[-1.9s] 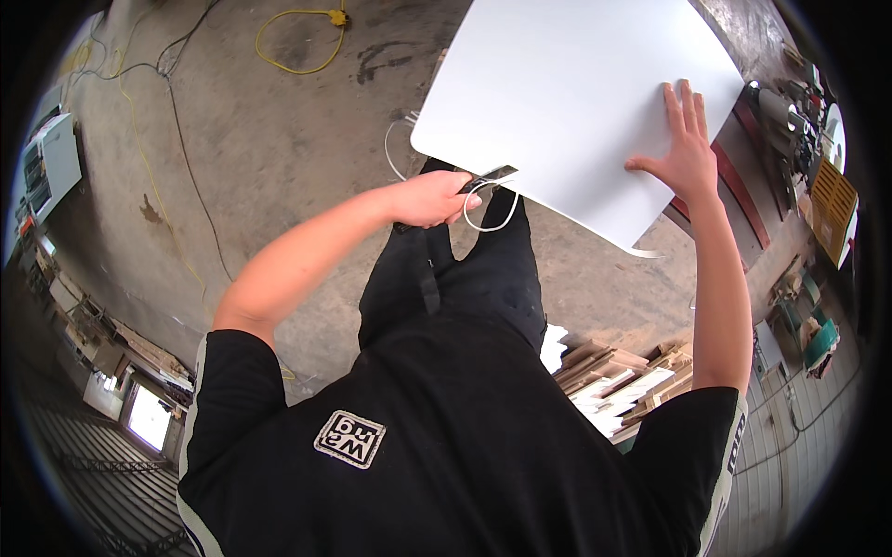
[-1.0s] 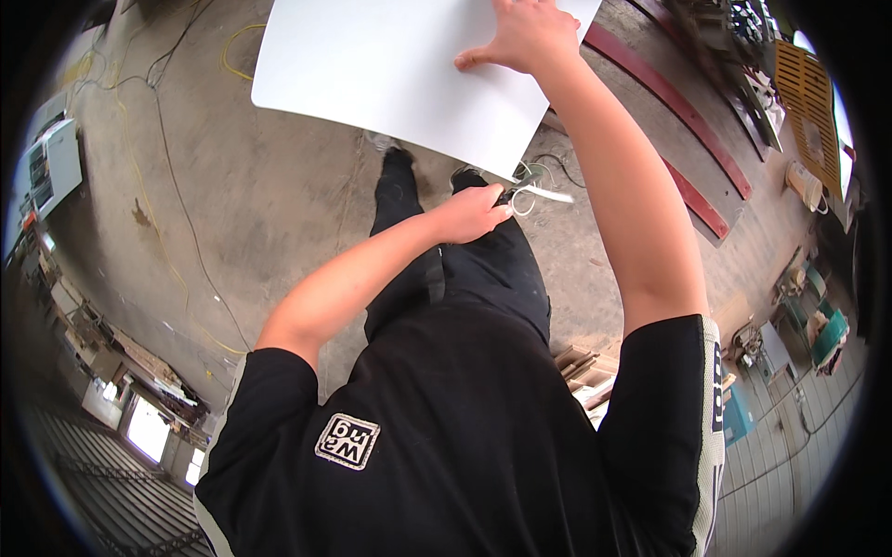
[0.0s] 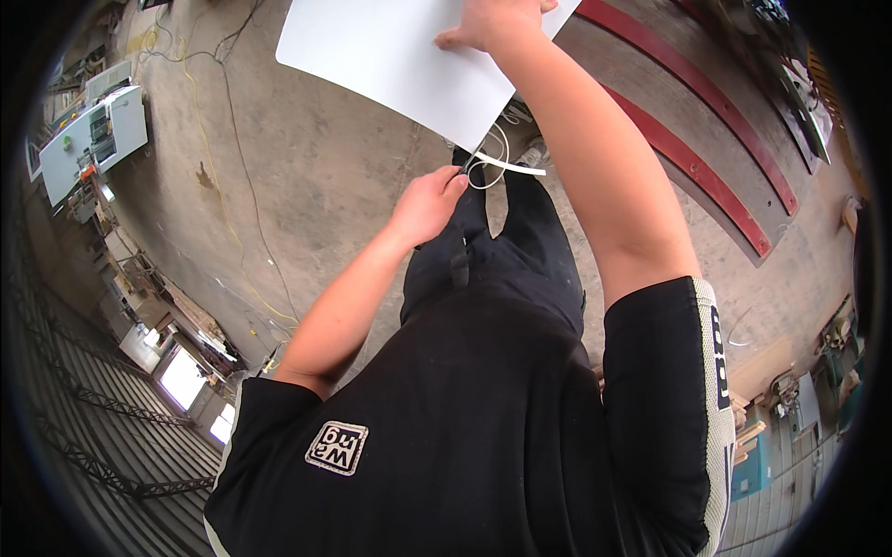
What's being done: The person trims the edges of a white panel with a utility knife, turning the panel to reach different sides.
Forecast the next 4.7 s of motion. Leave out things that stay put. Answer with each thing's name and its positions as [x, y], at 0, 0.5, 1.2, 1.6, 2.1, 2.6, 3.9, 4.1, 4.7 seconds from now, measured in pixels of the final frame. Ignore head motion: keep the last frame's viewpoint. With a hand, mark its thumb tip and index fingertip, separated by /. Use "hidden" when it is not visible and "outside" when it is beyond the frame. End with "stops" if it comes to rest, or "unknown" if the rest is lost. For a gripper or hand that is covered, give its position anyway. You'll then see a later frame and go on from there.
white panel with rounded corners: [418, 42] [421, 38] [436, 17] [447, 6] [391, 2] [419, 3] outside outside outside
black utility knife: [464, 168] [469, 165] [366, 169] [292, 77] [297, 65] [302, 48] [348, 100] [376, 95] [292, 1]
curled white edge-banding strip: [486, 164] [491, 167] [478, 135] [470, 119] [470, 119] hidden hidden hidden hidden
left hand: [463, 180]/[460, 179] [465, 177]/[462, 180] [382, 160]/[383, 159] [295, 60]/[308, 61] [307, 59]/[319, 57] [312, 44]/[321, 47] [366, 94]/[369, 97] [394, 89]/[395, 93] [292, 4]/[303, 0]
right hand: [445, 39]/outside [445, 42]/outside [460, 42]/outside [494, 49]/outside unknown

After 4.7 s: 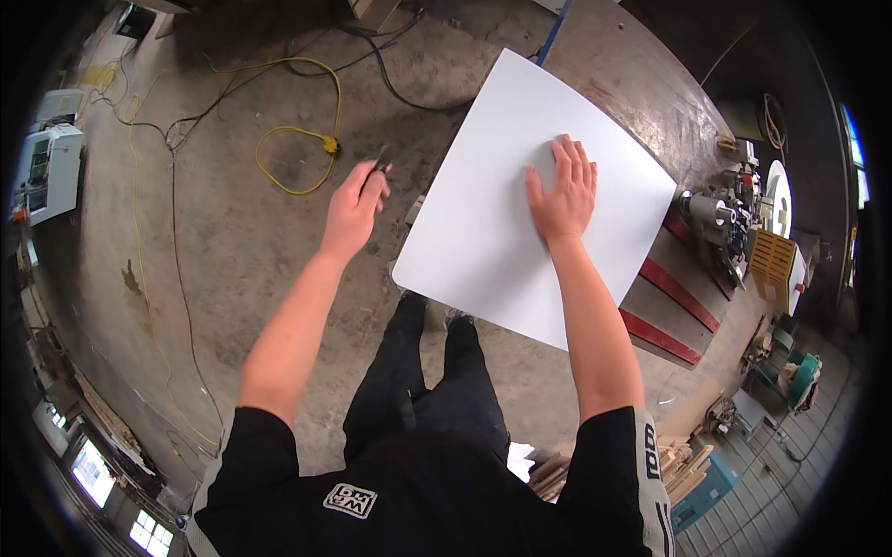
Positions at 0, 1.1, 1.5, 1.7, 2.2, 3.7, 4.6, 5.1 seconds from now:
white panel with rounded corners: [537, 202] [535, 190] [535, 185] [534, 186] [534, 184] [537, 190] stops
black utility knife: [378, 170] [468, 103] [490, 41] [475, 101] [477, 95] [487, 54] [498, 52] [423, 219]
left hand: [382, 177]/[387, 172] [472, 103]/[464, 103] [502, 42]/[493, 43] [479, 97]/[469, 95] [481, 90]/[470, 92] [500, 60]/[513, 57] [505, 58]/[517, 53] [411, 216]/[429, 223]

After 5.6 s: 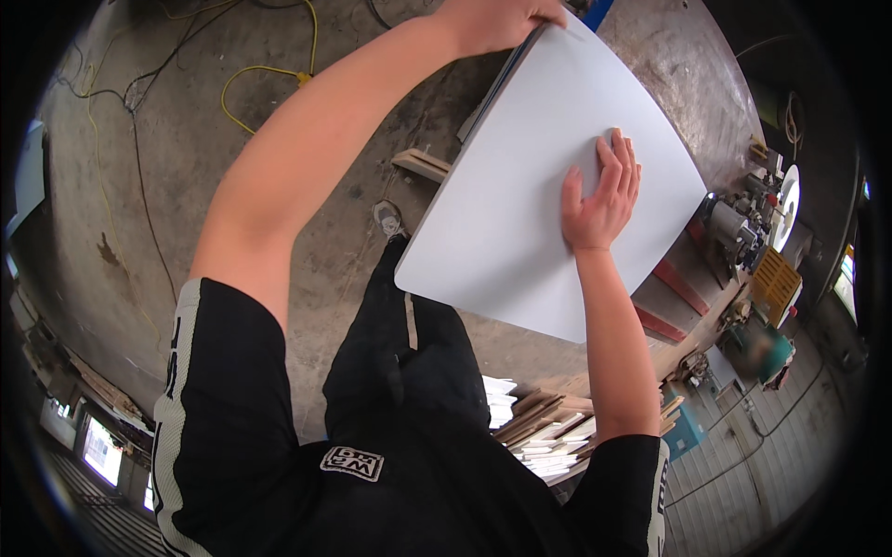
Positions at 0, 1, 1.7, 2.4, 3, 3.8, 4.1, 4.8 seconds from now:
black utility knife: [537, 19] hidden [510, 53] [344, 250] [392, 242] [419, 297] [387, 251] [387, 260]
left hand: [547, 30]/[557, 26] [517, 67]/[531, 67] [511, 60]/[523, 52] [392, 289]/[404, 287] [404, 250]/[426, 248] [418, 295]/[423, 293] [389, 252]/[393, 242] [389, 264]/[390, 259]
right hand: [576, 169]/[599, 139] [579, 163]/[602, 137] [584, 161]/[605, 134] [585, 159]/[608, 133] [588, 153]/[609, 129] [584, 139]/[610, 111] [584, 209]/[591, 171] [591, 210]/[597, 174]

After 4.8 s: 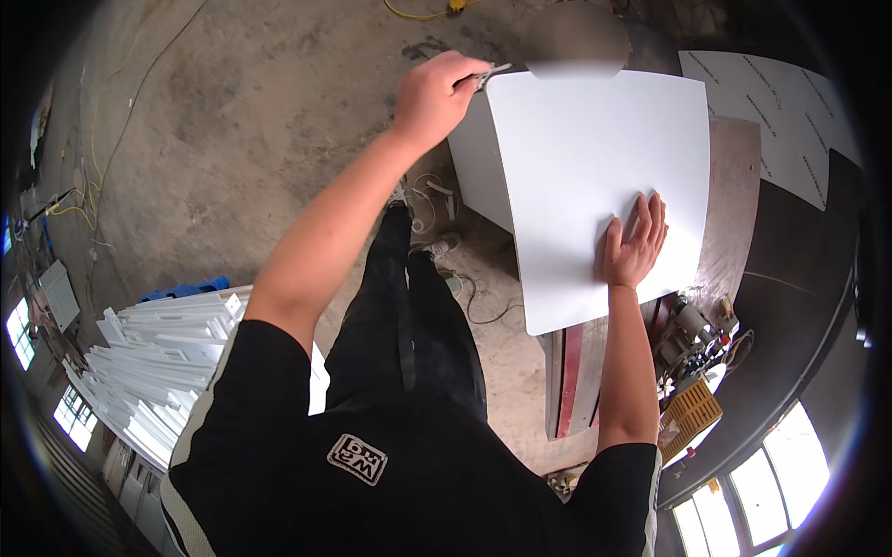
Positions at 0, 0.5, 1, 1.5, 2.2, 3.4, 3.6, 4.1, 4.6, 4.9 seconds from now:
white panel with rounded corners: [602, 192] [604, 193] [601, 200] [595, 189] [601, 206] [597, 188] [598, 190] [594, 195] [584, 196] [582, 190]
black utility knife: [481, 75] [512, 179] [525, 327] [458, 84] [524, 295] [444, 55] [434, 52] [518, 329] [484, 276] [428, 181]
left hand: [474, 82]/[486, 76] [499, 183]/[515, 182] [522, 333]/[530, 330] [469, 94]/[472, 82] [523, 298]/[531, 299] [477, 61]/[457, 77] [472, 55]/[451, 76] [532, 333]/[516, 324] [504, 292]/[490, 285] [457, 196]/[440, 190]
right hand: [615, 219]/[641, 194] [616, 218]/[641, 194] [615, 209]/[642, 188] [616, 211]/[642, 189] [616, 208]/[643, 189] [617, 216]/[642, 195] [616, 218]/[642, 198] [665, 230]/[692, 230] [651, 270]/[682, 266] [604, 303]/[621, 316]

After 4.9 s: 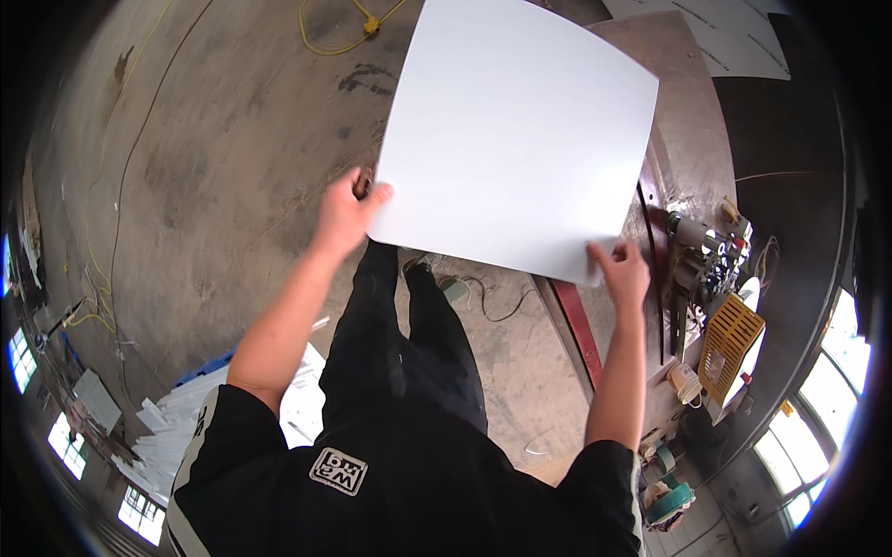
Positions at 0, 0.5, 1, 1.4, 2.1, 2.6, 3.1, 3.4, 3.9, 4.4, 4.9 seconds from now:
white panel with rounded corners: [516, 139] [538, 127] [529, 117] [532, 118] [535, 119] [536, 122] [535, 123] stops
black utility knife: [362, 184] [419, 32] [388, 37] [411, 52] [386, 73] [384, 63] [365, 77] [385, 82] [364, 76] [454, 211] [407, 124]
left hand: [392, 187]/[379, 188] [431, 48]/[412, 43] [384, 42]/[394, 38] [402, 52]/[414, 52] [376, 73]/[388, 74] [378, 65]/[390, 61] [370, 83]/[372, 74] [379, 91]/[390, 83] [368, 77]/[372, 68] [449, 198]/[457, 192] [404, 125]/[417, 122]
right hand: [590, 246]/[616, 256] [539, 255]/[560, 285] [534, 153]/[557, 115] [541, 156]/[561, 119] [544, 155]/[563, 118] [545, 154]/[564, 118] [544, 153]/[562, 116] [546, 151]/[561, 113] [544, 147]/[559, 111] [543, 143]/[560, 107] [558, 178]/[571, 139]

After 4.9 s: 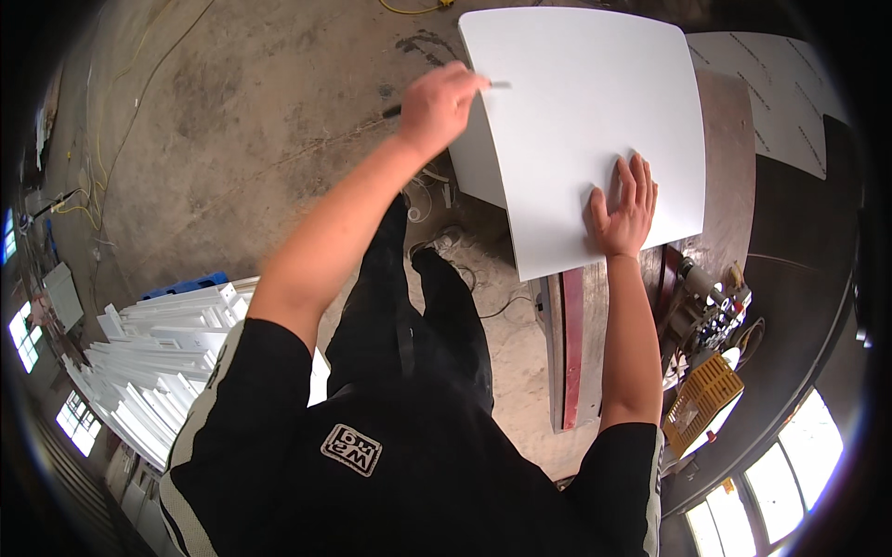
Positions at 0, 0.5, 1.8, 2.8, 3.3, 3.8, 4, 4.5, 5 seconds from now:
black utility knife: [477, 88] [514, 322] [528, 314] [505, 167] [454, 31] [377, 125] [366, 172] [456, 56] [460, 27]
left hand: [473, 88]/[487, 89] [507, 321]/[516, 321] [520, 316]/[522, 312] [524, 186]/[513, 186] [479, 27]/[467, 43] [399, 119]/[401, 127] [390, 173]/[389, 182] [479, 58]/[462, 58] [481, 24]/[469, 38]

